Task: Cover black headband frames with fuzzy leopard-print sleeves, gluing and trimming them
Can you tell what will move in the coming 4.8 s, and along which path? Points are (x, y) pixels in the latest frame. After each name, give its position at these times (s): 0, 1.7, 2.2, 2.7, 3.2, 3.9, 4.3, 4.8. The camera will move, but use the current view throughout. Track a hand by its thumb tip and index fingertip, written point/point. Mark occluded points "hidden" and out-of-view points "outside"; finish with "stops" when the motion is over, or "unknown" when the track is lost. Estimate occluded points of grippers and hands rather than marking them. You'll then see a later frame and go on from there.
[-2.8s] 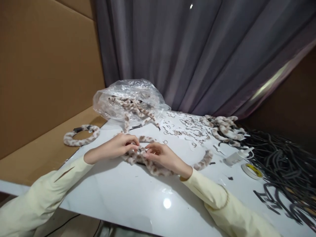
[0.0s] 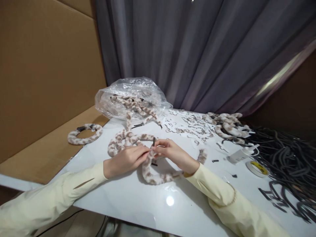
long leopard-print fuzzy sleeve: (163, 178) (153, 145) (113, 99) (88, 112) (106, 120) (145, 145) (150, 146) (149, 146)
left hand: (147, 154)/(151, 154) (144, 143)/(146, 148) (109, 106)/(104, 110) (66, 92)/(65, 91) (71, 94)/(77, 96) (121, 114)/(119, 120) (138, 129)/(137, 138) (137, 136)/(131, 146)
right hand: (150, 148)/(155, 150) (124, 93)/(125, 93) (132, 144)/(127, 134) (118, 133)/(120, 137) (141, 137)/(144, 144) (161, 136)/(162, 139) (141, 132)/(142, 134) (144, 135)/(142, 137)

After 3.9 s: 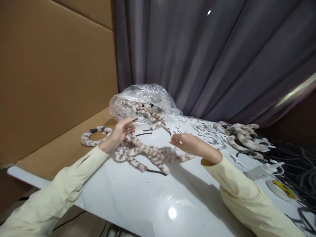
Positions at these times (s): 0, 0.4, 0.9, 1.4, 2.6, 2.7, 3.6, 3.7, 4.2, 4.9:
long leopard-print fuzzy sleeve: (156, 153) (161, 155) (160, 154) (161, 154) (226, 92) (221, 96) (186, 149) (186, 150) (186, 151) (188, 154)
left hand: (133, 119)/(131, 126) (150, 136)/(148, 144) (148, 143)/(142, 152) (147, 147)/(147, 154) outside outside (189, 180)/(184, 187) (189, 179)/(183, 186) (187, 186)/(183, 192) (189, 187)/(185, 188)
right hand: (172, 144)/(173, 147) (153, 139)/(154, 142) (156, 143)/(153, 145) (160, 144)/(154, 146) outside outside (202, 189)/(195, 185) (202, 188)/(195, 187) (197, 189)/(194, 196) (199, 190)/(195, 191)

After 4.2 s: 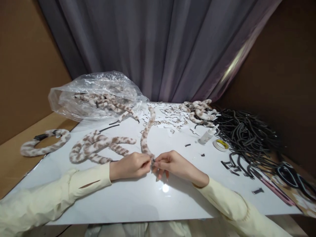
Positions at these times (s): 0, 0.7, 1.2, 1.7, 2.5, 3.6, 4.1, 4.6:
left hand: (148, 163)/(145, 169) (150, 164)/(147, 166) (151, 166)/(147, 171) (151, 169)/(149, 174) (151, 165)/(148, 171) (148, 163)/(147, 169) (148, 168)/(148, 174) (150, 164)/(149, 170)
right hand: (153, 163)/(153, 169) (153, 163)/(153, 165) (153, 166)/(154, 164) (153, 167)/(155, 166) (155, 162)/(155, 165) (159, 162)/(154, 165) (158, 165)/(155, 172) (163, 165)/(157, 168)

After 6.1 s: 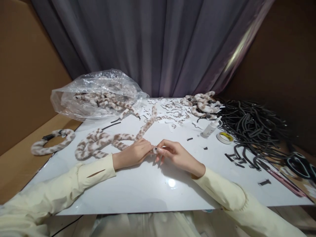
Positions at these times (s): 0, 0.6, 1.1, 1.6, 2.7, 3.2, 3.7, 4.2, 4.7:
left hand: (152, 152)/(152, 155) (148, 151)/(154, 145) (155, 159)/(151, 147) (154, 160)/(147, 168) (156, 164)/(154, 176) (153, 167)/(151, 178) stops
right hand: (157, 148)/(159, 153) (156, 155)/(152, 151) (156, 155)/(153, 158) (156, 155)/(154, 157) (154, 161)/(153, 164) (154, 164)/(157, 167) (155, 164)/(156, 167) stops

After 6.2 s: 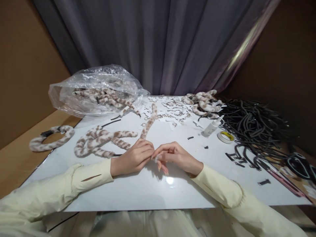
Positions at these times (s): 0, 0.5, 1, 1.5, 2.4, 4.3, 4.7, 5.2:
long leopard-print fuzzy sleeve: (145, 132) (145, 130) (150, 130) (165, 117) (163, 124) (159, 111) (173, 124) (160, 120)
left hand: (151, 155)/(155, 159) (151, 152)/(154, 153) (146, 129)/(149, 131) (157, 109)/(157, 109) (155, 103)/(155, 99) (154, 79)/(153, 80) (169, 123)/(174, 120) (179, 138)/(175, 143)
right hand: (157, 157)/(153, 158) (161, 157)/(158, 162) (164, 157)/(160, 160) (177, 138)/(174, 141) (186, 149)/(184, 153) (190, 127)/(186, 133) (184, 133)/(184, 137) (177, 133)/(180, 136)

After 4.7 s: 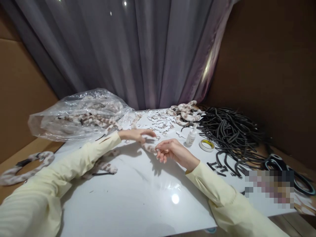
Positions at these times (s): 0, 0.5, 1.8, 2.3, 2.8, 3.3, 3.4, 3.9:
long leopard-print fuzzy sleeve: (141, 141) (133, 137) (134, 139) (124, 146) stops
leopard-print headband with long black tip: (101, 165) (101, 165) (101, 165) (101, 165) (33, 171) (60, 184) (65, 184) (90, 195)
leopard-print fuzzy headband: (58, 165) (58, 165) (58, 165) (58, 166) (44, 154) (47, 156) stops
left hand: (148, 138)/(153, 134) (156, 152)/(155, 158) (98, 120)/(100, 122) (86, 166)/(89, 159) (64, 147)/(75, 139) (95, 165)/(105, 165) (94, 161)/(105, 159) (105, 160)/(111, 154)
right hand: (157, 148)/(158, 152) (154, 148)/(157, 150) (153, 146)/(150, 146) (117, 159)/(113, 160) (85, 177)/(85, 171) (124, 182)/(111, 190) (132, 177)/(122, 190) (131, 161)/(125, 164)

